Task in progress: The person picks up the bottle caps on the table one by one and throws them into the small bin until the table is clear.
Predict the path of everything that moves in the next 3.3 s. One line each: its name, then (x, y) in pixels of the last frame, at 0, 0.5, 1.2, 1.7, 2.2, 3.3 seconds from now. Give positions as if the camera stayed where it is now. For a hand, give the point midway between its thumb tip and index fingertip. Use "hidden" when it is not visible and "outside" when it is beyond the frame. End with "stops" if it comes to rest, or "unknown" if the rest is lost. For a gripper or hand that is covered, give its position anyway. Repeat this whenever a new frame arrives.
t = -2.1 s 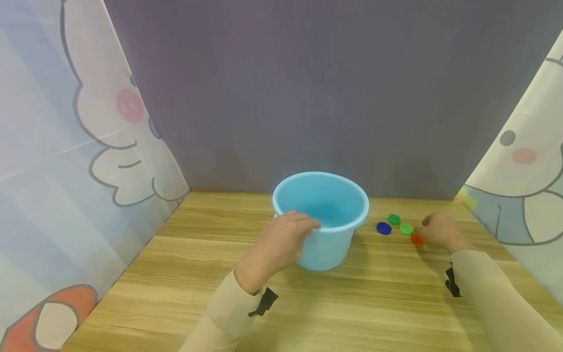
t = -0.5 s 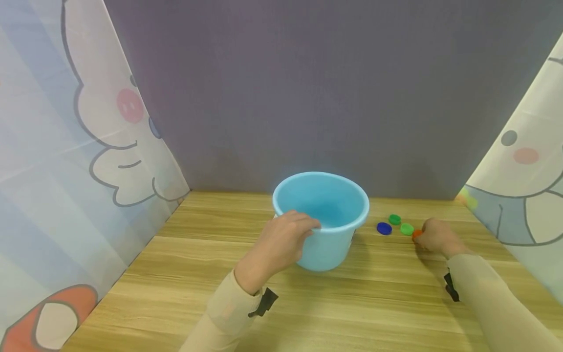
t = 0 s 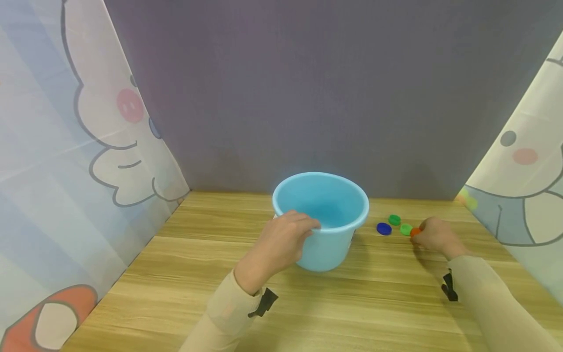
orange bottle cap: (416, 233) (412, 229) (403, 227) (397, 220) (395, 216) (397, 205)
right hand: (423, 243) (419, 237) (407, 232) (400, 222) (398, 218) (401, 206)

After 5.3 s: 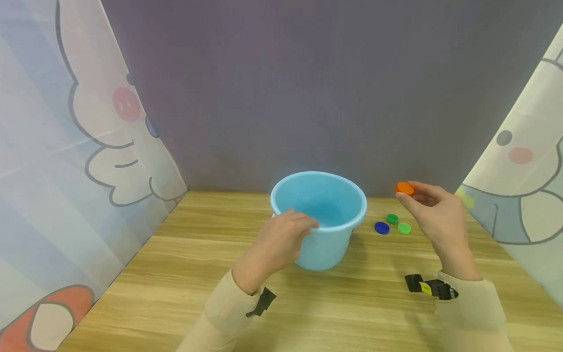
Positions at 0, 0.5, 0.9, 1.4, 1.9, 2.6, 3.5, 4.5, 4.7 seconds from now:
orange bottle cap: (405, 188) (397, 189) (387, 190) (379, 187) (371, 186) (359, 186) (344, 185) (335, 184) (334, 184)
right hand: (410, 191) (401, 191) (391, 191) (382, 189) (373, 187) (360, 187) (345, 188) (336, 186) (335, 186)

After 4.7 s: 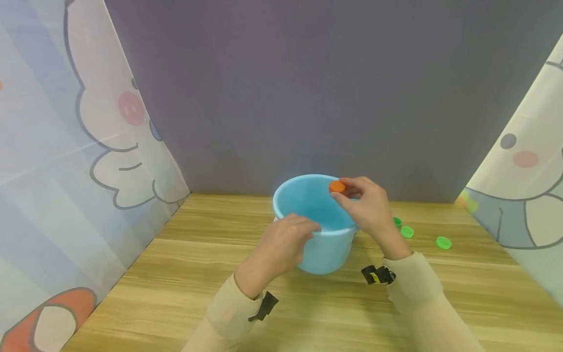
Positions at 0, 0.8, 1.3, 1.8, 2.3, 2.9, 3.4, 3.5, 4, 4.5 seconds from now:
right hand: (338, 189) (335, 188) (338, 189) (348, 189) (361, 195) (373, 201) (391, 198) (396, 196) (408, 194) (416, 194)

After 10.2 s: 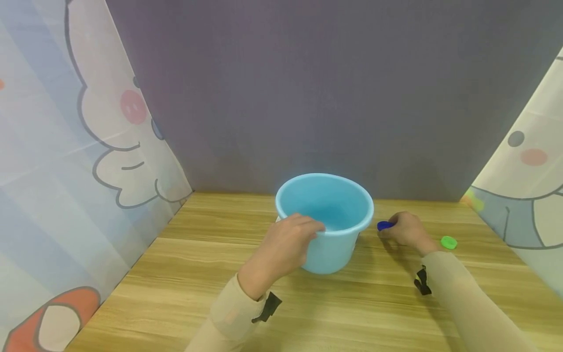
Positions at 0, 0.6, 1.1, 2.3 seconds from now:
dark blue bottle cap: (384, 225) (383, 221) (384, 218) (387, 210)
right hand: (390, 233) (388, 226) (388, 223) (391, 213)

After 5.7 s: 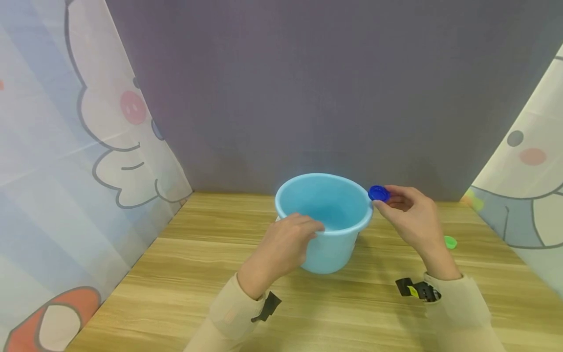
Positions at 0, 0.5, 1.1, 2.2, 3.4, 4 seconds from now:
dark blue bottle cap: (379, 194) (370, 194) (359, 193) (342, 192) hidden hidden
right hand: (386, 197) (376, 197) (363, 196) (345, 194) (349, 194) (361, 196)

